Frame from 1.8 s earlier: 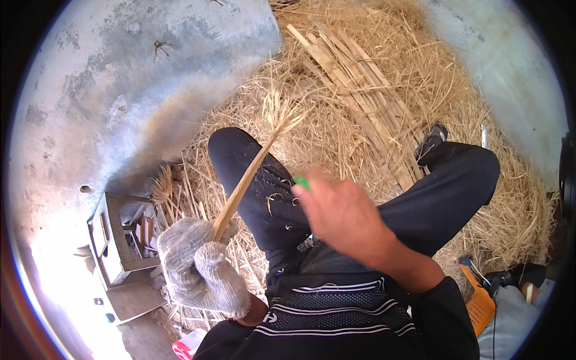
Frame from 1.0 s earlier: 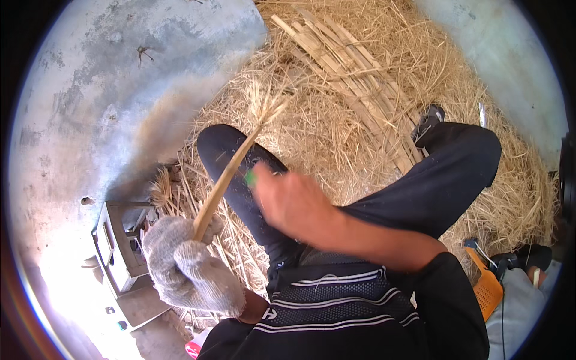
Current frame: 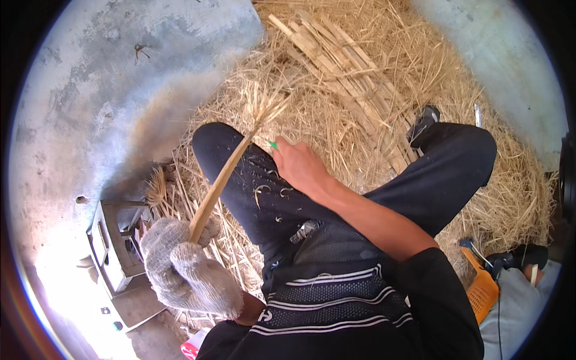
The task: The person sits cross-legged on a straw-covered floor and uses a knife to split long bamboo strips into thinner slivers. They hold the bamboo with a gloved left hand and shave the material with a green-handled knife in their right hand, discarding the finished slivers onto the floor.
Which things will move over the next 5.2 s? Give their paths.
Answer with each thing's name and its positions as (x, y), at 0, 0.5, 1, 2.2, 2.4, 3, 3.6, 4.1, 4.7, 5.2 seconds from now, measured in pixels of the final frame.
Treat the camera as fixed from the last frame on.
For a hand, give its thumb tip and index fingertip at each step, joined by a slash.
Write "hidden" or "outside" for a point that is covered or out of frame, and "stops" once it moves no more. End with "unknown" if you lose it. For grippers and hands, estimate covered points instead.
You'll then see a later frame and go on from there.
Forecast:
long bamboo strip: (232, 162) (224, 166) (233, 163) (248, 129) (258, 123) (278, 95) (280, 84) (244, 92) (208, 66) (205, 69)
green utility knife: (271, 144) (249, 156) (276, 136) (345, 158) stops
long wooden-handled knife: (478, 116) (478, 116) (478, 116) (478, 116) (478, 116) (477, 139) (479, 133) (466, 126) hidden (276, 120)
left hand: (180, 248)/(173, 226) (163, 244)/(158, 227) (175, 247)/(171, 228) (131, 203)/(149, 168) (124, 198)/(144, 164) (147, 138)/(146, 111) (141, 120)/(161, 96) (125, 148)/(143, 123) (151, 25)/(177, 47) (164, 45)/(167, 41)
right hand: (268, 145)/(278, 144) (254, 167)/(262, 161) (287, 148)/(288, 145) (433, 135)/(436, 129) (497, 174)/(491, 169) (474, 175)/(477, 174) (476, 154)/(476, 156) (455, 145)/(446, 152) (474, 149)/(464, 133) (311, 149)/(319, 160)

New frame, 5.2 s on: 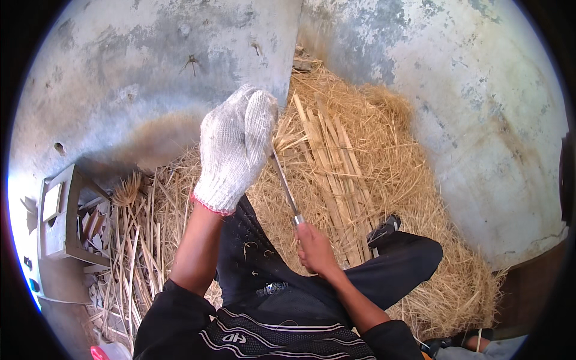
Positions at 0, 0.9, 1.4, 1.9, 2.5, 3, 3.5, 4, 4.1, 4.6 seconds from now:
long bamboo strip: (286, 149) (280, 150) (270, 143) (271, 149) (294, 150) (284, 143) (288, 149) (284, 144) (279, 145) (296, 155)
long wooden-handled knife: (290, 198) (287, 192) (285, 173) (290, 189) (296, 195) (293, 193) (282, 191) (287, 184) (269, 165) (290, 190)
left hand: (268, 110)/(267, 106) (279, 99)/(277, 108) (240, 89)/(246, 105) (224, 93)/(233, 118) (223, 94)/(255, 138) (227, 91)/(247, 128) (238, 98)/(254, 127) (239, 91)/(255, 114) (224, 90)/(240, 111) (249, 93)/(262, 124)
right hand: (300, 227)/(301, 238) (294, 224)/(298, 231) (296, 219)/(295, 229) (305, 208)/(293, 231) (302, 221)/(290, 240) (302, 219)/(290, 237) (286, 219)/(291, 224) (292, 215)/(296, 226) (285, 219)/(287, 226) (303, 210)/(290, 234)

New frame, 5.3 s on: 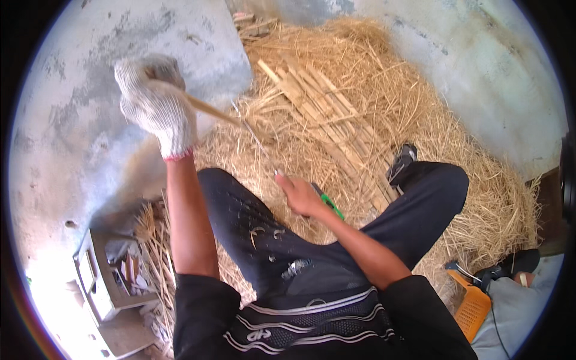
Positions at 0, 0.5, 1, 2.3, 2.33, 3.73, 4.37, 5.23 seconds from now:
long bamboo strip: (209, 109) (215, 95) (204, 83) (203, 59) (205, 62) (188, 78) (194, 76) (217, 61)
long wooden-handled knife: (264, 151) (268, 136) (256, 119) (258, 110) (251, 99) (238, 125) (225, 88) (255, 67)
left hand: (136, 64)/(153, 76) outside/(185, 10) outside outside/(154, 6) outside/(150, 10) (115, 18)/(129, 33) (117, 14)/(131, 33) outside
right hand: (279, 174)/(289, 191) (288, 162)/(293, 180) (271, 151)/(277, 169) (279, 130)/(279, 153) (274, 126)/(273, 149) (248, 143)/(260, 156) (245, 125)/(258, 152) (270, 111)/(273, 144)

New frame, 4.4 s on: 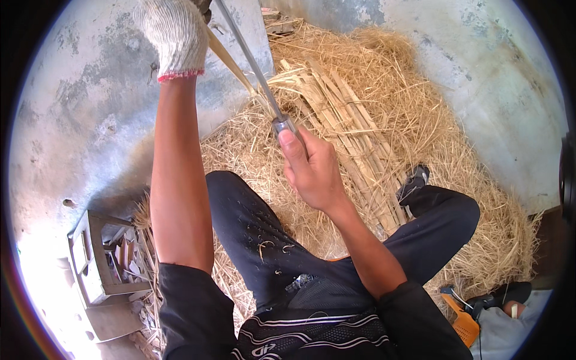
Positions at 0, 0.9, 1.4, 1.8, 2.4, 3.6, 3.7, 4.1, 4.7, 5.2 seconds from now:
long bamboo strip: (234, 68) (267, 59) (268, 56) (264, 56) (258, 50) (267, 50) (270, 49) (260, 47) (246, 52) (235, 46)
long wooden-handled knife: (265, 88) (301, 71) (294, 126) (295, 133) (285, 83) (301, 134) (304, 134) (292, 70) (308, 141) (299, 124)
left hand: outside/(169, 7) outside outside outside outside outside outside outside outside outside
right hand: (283, 134)/(289, 162) (311, 122)/(307, 156) (300, 151)/(305, 177) (293, 171)/(300, 175) (281, 153)/(291, 157) (303, 183)/(309, 182) (304, 183)/(309, 181) (286, 141)/(297, 149) (314, 184)/(322, 185) (307, 162)/(314, 165)

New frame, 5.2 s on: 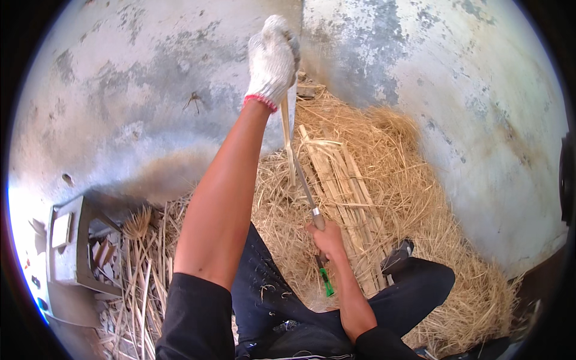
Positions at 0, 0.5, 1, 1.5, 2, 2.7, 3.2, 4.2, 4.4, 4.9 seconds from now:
long bamboo strip: (285, 121) (273, 127) (256, 124) (263, 122) (255, 125) (267, 120) (257, 112) (264, 119) stops
long wooden-handled knife: (306, 191) (326, 129) (300, 204) (316, 126) (303, 208) (307, 217) (298, 210) (310, 199) (312, 183) (301, 213)
left hand: (272, 19)/(286, 46) (251, 16)/(266, 43) (214, 29)/(221, 50) (224, 20)/(242, 49) (213, 29)/(218, 53) (218, 17)/(231, 40) (214, 18)/(226, 39) (210, 14)/(222, 42) (219, 11)/(230, 41) (208, 18)/(217, 45)
right hand: (307, 225)/(312, 229) (304, 175)/(305, 187) (297, 231)/(301, 238) (298, 174)/(299, 180) (301, 235)/(304, 239) (302, 231)/(305, 231) (291, 231)/(293, 238) (302, 224)/(307, 227) (302, 214)/(306, 218) (299, 232)/(303, 236)

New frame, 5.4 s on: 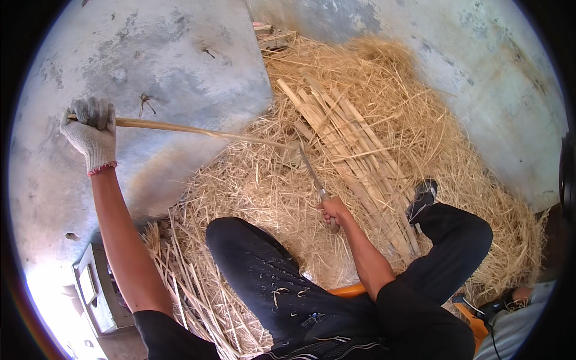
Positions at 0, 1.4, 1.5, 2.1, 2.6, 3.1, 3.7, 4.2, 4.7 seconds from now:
long bamboo strip: (187, 129) (194, 137) (185, 130) (201, 121) (218, 116) (217, 123) (227, 117) (254, 113) (255, 117)
long wooden-handled knife: (317, 182) (246, 162) (240, 154) (243, 146) (318, 187) (267, 160) (256, 155) (292, 172) (290, 164)
left hand: (73, 102)/(83, 119) (74, 96)/(94, 100) (74, 95)/(91, 101) (91, 59)/(109, 71) (103, 24)/(114, 65) (96, 36)/(102, 82) (106, 23)/(111, 73) outside/(153, 25) outside/(149, 31)
right hand: (315, 202)/(319, 209) (254, 184)/(270, 204) (250, 180)/(266, 203) (266, 170)/(275, 207) (322, 192)/(323, 213) (276, 181)/(286, 214) (271, 188)/(281, 216) (285, 179)/(293, 208) (292, 177)/(300, 205)

